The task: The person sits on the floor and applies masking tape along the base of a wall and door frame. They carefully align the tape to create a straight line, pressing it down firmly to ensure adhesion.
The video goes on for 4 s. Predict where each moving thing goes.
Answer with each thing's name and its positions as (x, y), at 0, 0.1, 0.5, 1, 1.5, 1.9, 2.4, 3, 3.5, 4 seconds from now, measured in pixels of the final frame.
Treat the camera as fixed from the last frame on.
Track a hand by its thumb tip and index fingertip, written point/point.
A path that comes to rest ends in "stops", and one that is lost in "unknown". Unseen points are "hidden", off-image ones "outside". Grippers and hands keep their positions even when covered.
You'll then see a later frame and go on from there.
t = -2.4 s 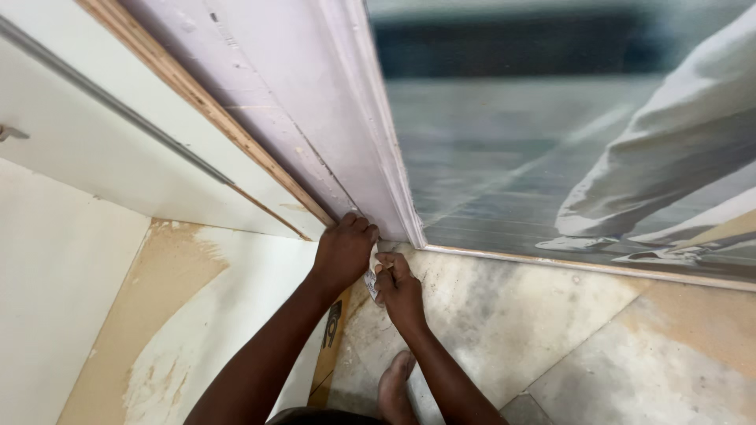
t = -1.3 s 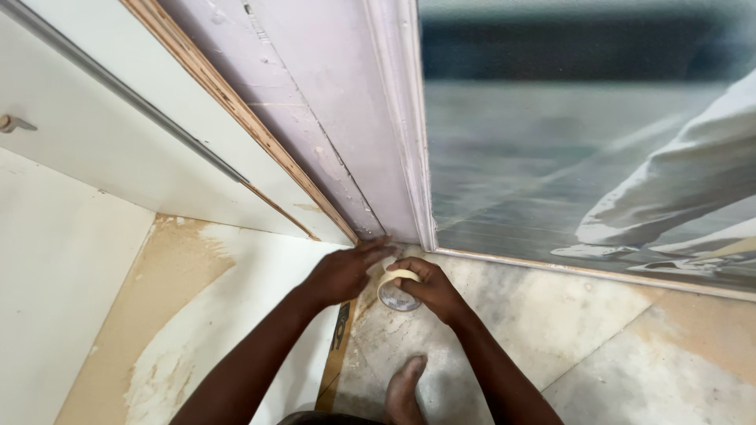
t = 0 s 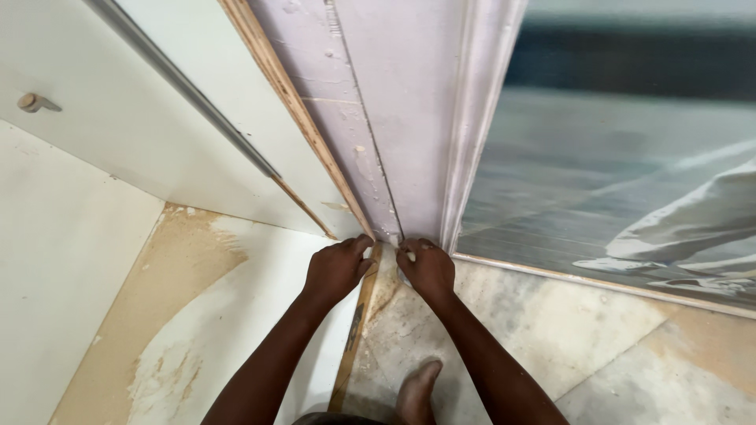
roll of cream masking tape: (405, 261) (404, 262) (398, 270) (392, 279) (392, 276) (402, 277) (390, 304) (376, 312) (385, 304) (387, 304)
left hand: (374, 265)/(369, 246) (370, 266)/(368, 245) (363, 270)/(369, 242) (370, 253)/(373, 244) (377, 251)/(377, 240) (376, 256)/(377, 238) (383, 237)/(375, 247) (364, 273)/(373, 246) (372, 262)/(374, 251) (369, 263)/(365, 265)
right hand: (398, 253)/(401, 247) (398, 249)/(401, 243) (383, 250)/(380, 237) (379, 255)/(383, 244) (381, 263)/(387, 245) (395, 253)/(391, 252) (389, 282)/(385, 265) (370, 286)/(373, 265) (392, 270)/(381, 280) (387, 263)/(381, 274)

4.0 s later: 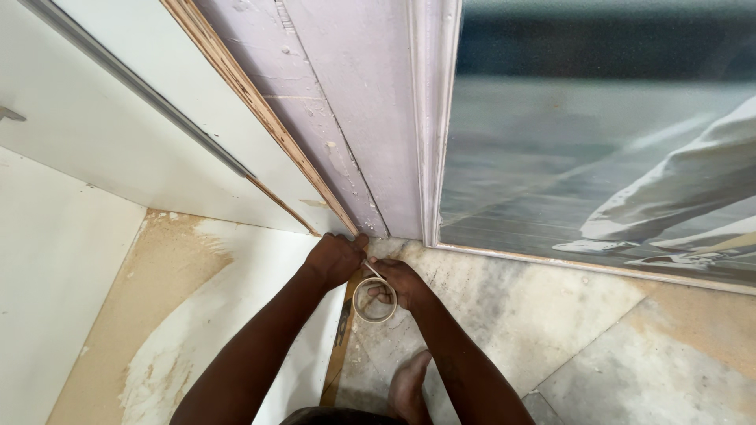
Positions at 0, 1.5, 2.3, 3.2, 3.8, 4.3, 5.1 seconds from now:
roll of cream masking tape: (374, 300) (425, 337) (427, 317) (400, 286) (388, 266) (388, 271) (387, 275)
left hand: (354, 260)/(351, 262) (397, 305)/(389, 282) (425, 296)/(424, 296) (356, 251)/(343, 271) (356, 262)/(354, 249) (376, 256)/(379, 245) (381, 259)/(377, 252)
right hand: (372, 259)/(367, 271) (435, 315)/(431, 293) (414, 328)/(443, 285) (389, 265)/(390, 264) (384, 242)/(385, 243) (385, 248)/(379, 245) (383, 253)/(378, 243)

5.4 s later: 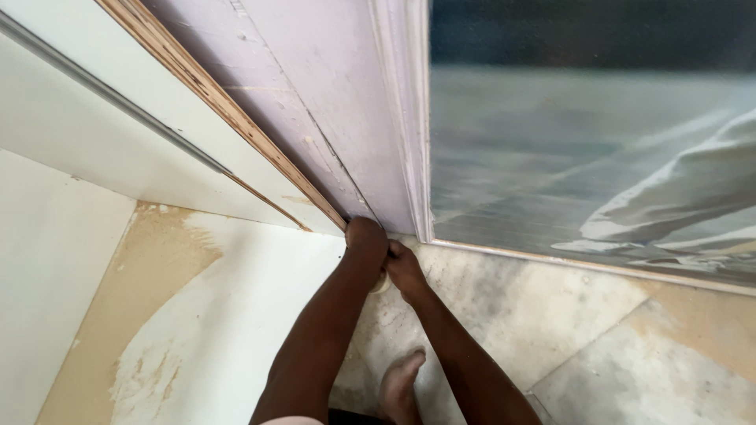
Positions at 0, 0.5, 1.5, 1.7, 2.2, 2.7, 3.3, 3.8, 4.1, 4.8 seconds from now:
roll of cream masking tape: (380, 277) (375, 296) (364, 300) (366, 299) (368, 300) (380, 341) (429, 331) (443, 324) (432, 328) (433, 327)
left hand: (378, 248)/(374, 243) (379, 239)/(375, 235) (364, 263)/(357, 252) (364, 263)/(358, 256) (363, 278)/(354, 264) (357, 280)/(359, 255) (362, 285)/(368, 262) (367, 285)/(372, 255) (383, 281)/(374, 257) (386, 266)/(371, 233)
right hand: (379, 254)/(373, 250) (376, 271)/(369, 271) (370, 272)/(362, 278) (373, 266)/(363, 277) (367, 269)/(363, 273) (366, 316)/(363, 317) (448, 309)/(441, 305) (461, 306)/(456, 299) (450, 309)/(445, 305) (449, 311)/(443, 307)

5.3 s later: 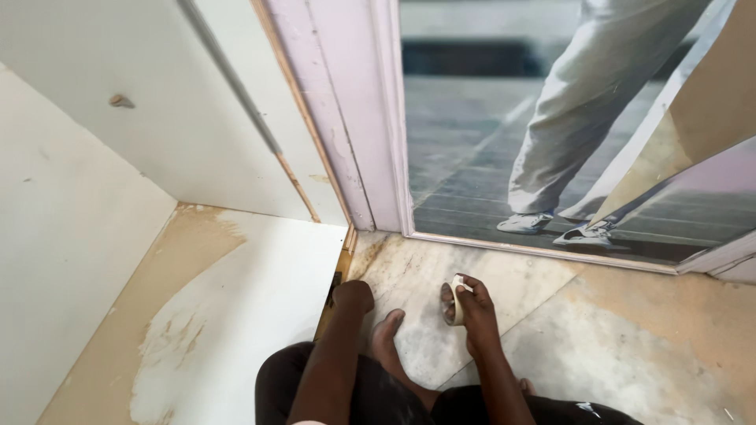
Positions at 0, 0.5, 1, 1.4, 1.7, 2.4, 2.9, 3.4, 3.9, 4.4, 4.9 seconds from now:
roll of cream masking tape: (452, 302) (428, 313) (423, 269) (416, 253) (403, 257) (333, 245) (312, 225) (312, 223) (313, 227) (310, 223) (311, 222)
left hand: (366, 299)/(362, 297) (433, 289)/(427, 276) (433, 265)/(421, 235) (422, 266)/(412, 224) (413, 269)/(405, 229) (352, 245)/(351, 240) (334, 225)/(333, 229) (333, 221)/(333, 224) (337, 227)/(337, 227) (334, 224)/(333, 227) (332, 223)/(333, 228)
right hand: (458, 286)/(456, 278) (425, 300)/(430, 269) (417, 287)/(439, 250) (424, 277)/(429, 256) (422, 265)/(428, 244) (379, 250)/(378, 252) (360, 237)/(359, 241) (356, 236)/(356, 241) (355, 239)/(357, 244) (358, 246)/(364, 243) (351, 262)/(359, 235)

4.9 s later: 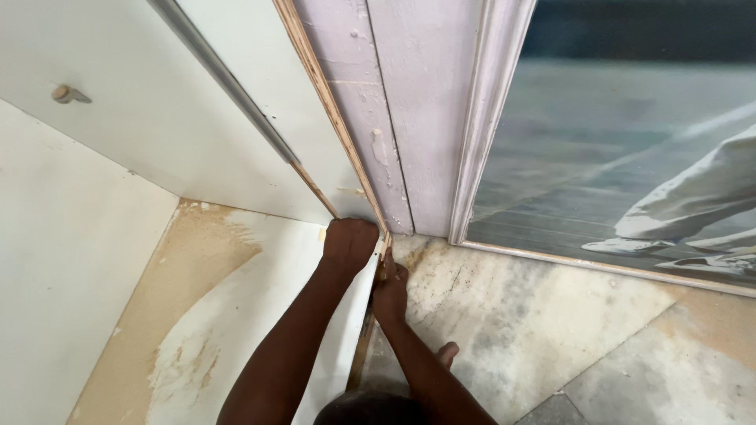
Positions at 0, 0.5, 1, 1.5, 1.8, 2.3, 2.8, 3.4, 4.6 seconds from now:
roll of cream masking tape: (334, 236) (324, 240) (314, 243) (311, 245) (307, 253) (292, 287) (307, 285) (364, 369) (345, 323)
left hand: (361, 238)/(361, 244) (333, 233)/(330, 229) (341, 226)/(338, 225) (347, 238)/(346, 239) (345, 241)/(342, 247) (297, 283)/(297, 272) (312, 285)/(310, 262) (370, 377)/(378, 322) (361, 330)/(355, 323)
right hand: (381, 278)/(391, 247) (380, 245)/(384, 242) (364, 236)/(393, 240) (356, 236)/(393, 239) (357, 236)/(396, 240) (391, 238)/(389, 253) (385, 271)/(383, 258) (392, 342)/(390, 338) (408, 303)/(402, 300)

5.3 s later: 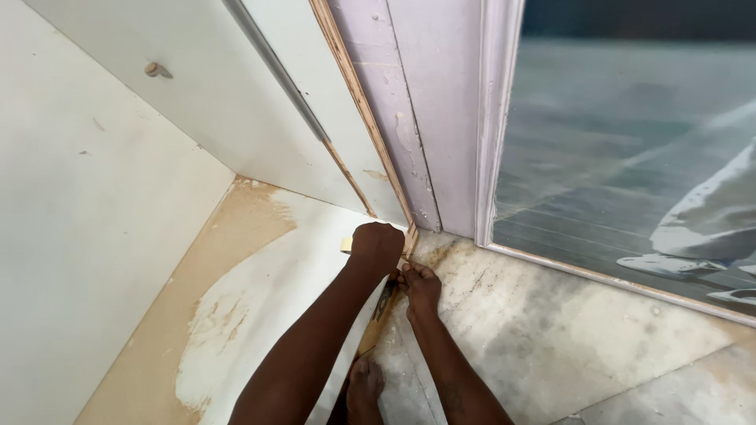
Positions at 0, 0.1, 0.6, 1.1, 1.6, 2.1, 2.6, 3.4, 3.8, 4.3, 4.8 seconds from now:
roll of cream masking tape: (353, 246) (353, 247) hidden hidden hidden (355, 250) (353, 249) (341, 247) stops
left hand: (387, 251)/(386, 252) (387, 252)/(384, 254) (316, 254)/(310, 257) (324, 264)/(318, 265) (374, 255)/(372, 257) (386, 254)/(385, 257) (385, 252)/(384, 256) (371, 247)/(372, 250) (358, 252)/(354, 249) (376, 255)/(368, 245) (369, 253)/(368, 254)
right hand: (406, 264)/(405, 263) (407, 265)/(408, 264) (402, 277)/(402, 253) (391, 317)/(391, 291) (409, 268)/(404, 272) (407, 271)/(406, 271) (407, 268)/(407, 270) (386, 300)/(409, 267) (397, 272)/(408, 264) (382, 257)/(416, 253) (379, 253)/(415, 252)

